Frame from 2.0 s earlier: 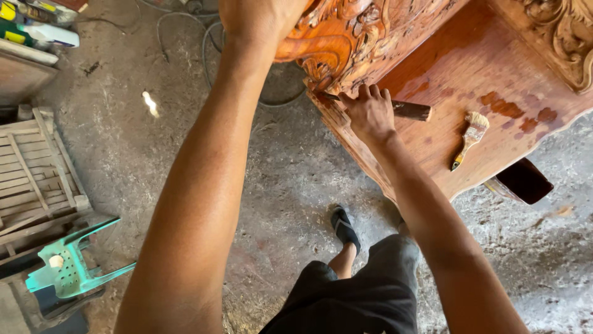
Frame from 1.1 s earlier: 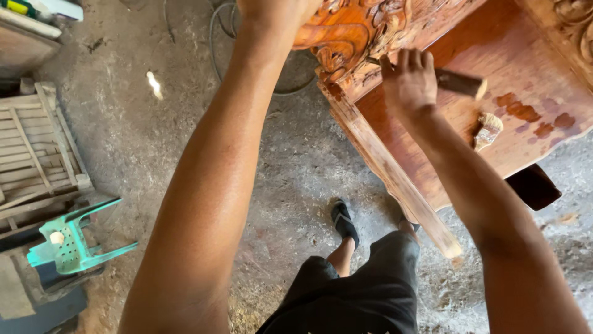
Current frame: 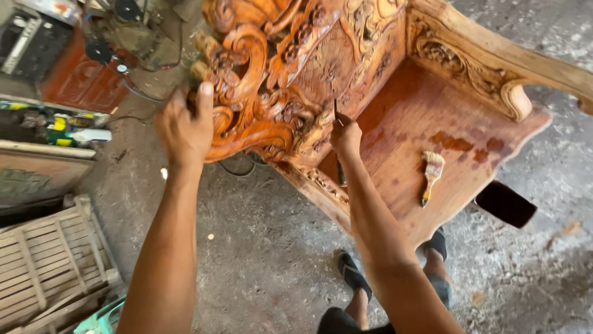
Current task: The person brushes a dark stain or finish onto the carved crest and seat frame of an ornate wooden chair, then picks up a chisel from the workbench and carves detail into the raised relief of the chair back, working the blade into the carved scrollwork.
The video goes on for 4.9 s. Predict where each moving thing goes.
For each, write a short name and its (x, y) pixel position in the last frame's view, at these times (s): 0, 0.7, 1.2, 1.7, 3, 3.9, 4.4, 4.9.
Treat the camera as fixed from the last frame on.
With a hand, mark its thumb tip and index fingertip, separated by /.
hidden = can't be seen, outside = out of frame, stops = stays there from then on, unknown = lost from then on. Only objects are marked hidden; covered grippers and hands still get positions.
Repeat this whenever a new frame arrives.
chisel with dark wooden handle: (339, 148) (348, 148) (337, 146) (344, 150) (341, 111) (371, 67) (353, 87) (365, 97)
left hand: (208, 81)/(196, 94) (203, 100)/(191, 108) (209, 99)/(195, 108) (208, 100)/(194, 110) (214, 100)/(200, 111) stops
right hand: (333, 110)/(332, 101) (337, 109)/(328, 110) (328, 112)/(323, 119) (327, 110)/(323, 106) (322, 93)/(317, 73) (334, 65)/(308, 62) (320, 72)/(307, 62) (329, 78)/(312, 73)

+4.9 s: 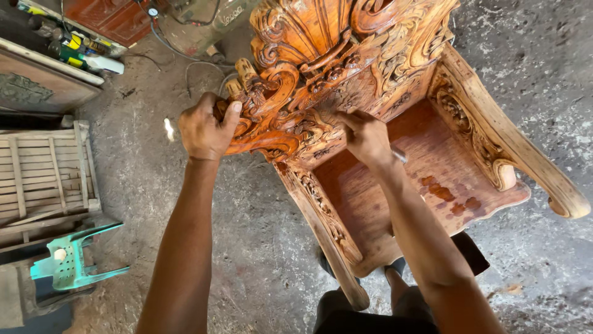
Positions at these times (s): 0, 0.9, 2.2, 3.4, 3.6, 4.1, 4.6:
chisel with dark wooden handle: (371, 137) (345, 147) (362, 138) (361, 126) (353, 133) (387, 186) (356, 195)
left hand: (241, 101)/(222, 108) (243, 101)/(221, 107) (244, 101)/(223, 109) (243, 101)/(223, 108) (243, 101)/(222, 106) (292, 147)/(257, 122) (358, 230)/(377, 226)
right hand: (345, 110)/(331, 101) (343, 99)/(337, 87) (342, 97)/(340, 85) (347, 101)/(335, 90) (342, 102)/(336, 86) (405, 145)/(400, 145) (359, 148)/(373, 121)

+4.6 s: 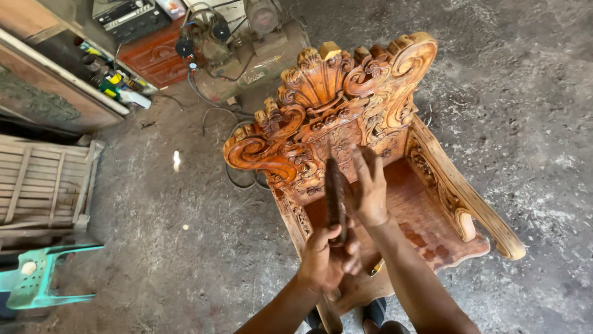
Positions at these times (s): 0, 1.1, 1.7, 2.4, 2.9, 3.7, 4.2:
chisel with dark wooden handle: (335, 199) (389, 129) (394, 126) (377, 129) (377, 126) (366, 119) (357, 122)
left hand: (335, 226)/(349, 224) (253, 102)/(248, 109) (250, 107)/(250, 115) (251, 106)/(252, 124) (253, 107)/(251, 123) (252, 108)/(252, 126) (253, 110)/(253, 130)
right hand: (341, 168)/(352, 147) (355, 101)/(358, 97) (357, 97)/(360, 93) (353, 94)/(350, 94) (344, 89)/(343, 89) (341, 91)/(346, 88) (330, 92)/(334, 88)

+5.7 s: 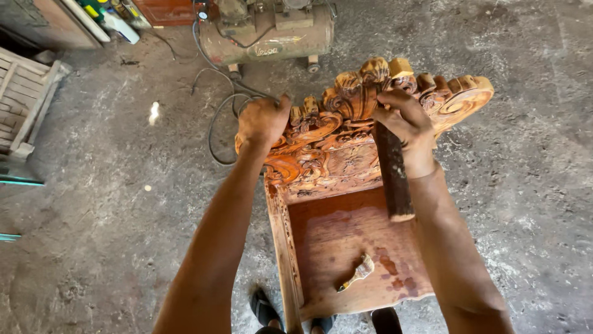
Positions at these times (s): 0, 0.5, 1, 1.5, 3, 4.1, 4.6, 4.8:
chisel with dark wooden handle: (391, 165) (403, 160) (407, 164) (387, 173) (431, 163) (423, 164) (422, 137) (431, 108)
right hand: (378, 122)/(377, 116) (380, 120)/(375, 116) (380, 122)/(376, 118) (364, 134)/(362, 129) (373, 133)/(376, 129) (369, 139)/(369, 136) (359, 119)/(365, 114) (360, 106)/(366, 100)

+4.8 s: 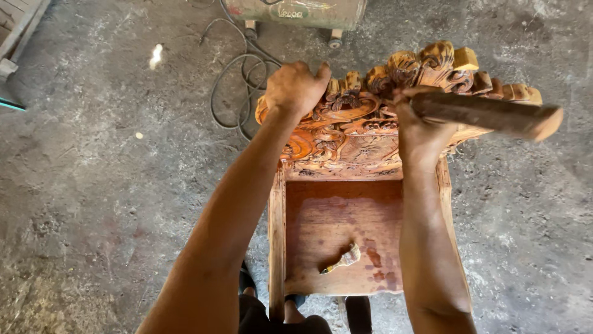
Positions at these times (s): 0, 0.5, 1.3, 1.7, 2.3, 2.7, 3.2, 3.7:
chisel with dark wooden handle: (477, 112) (489, 96) (403, 271) (333, 295) (411, 224) (437, 178) (455, 175) (448, 172)
left hand: (325, 63)/(305, 95) (328, 62)/(307, 92) (328, 55)/(317, 78) (329, 320)/(332, 316) (402, 165)/(403, 138) (469, 42)/(435, 9) (476, 46)/(433, 11) (477, 46)/(432, 11)
right hand: (399, 95)/(407, 89) (413, 90)/(416, 87) (394, 231)/(396, 226) (355, 261)/(369, 248) (426, 194)/(433, 182) (436, 156)/(445, 140) (447, 136)/(455, 119) (448, 134)/(456, 111)

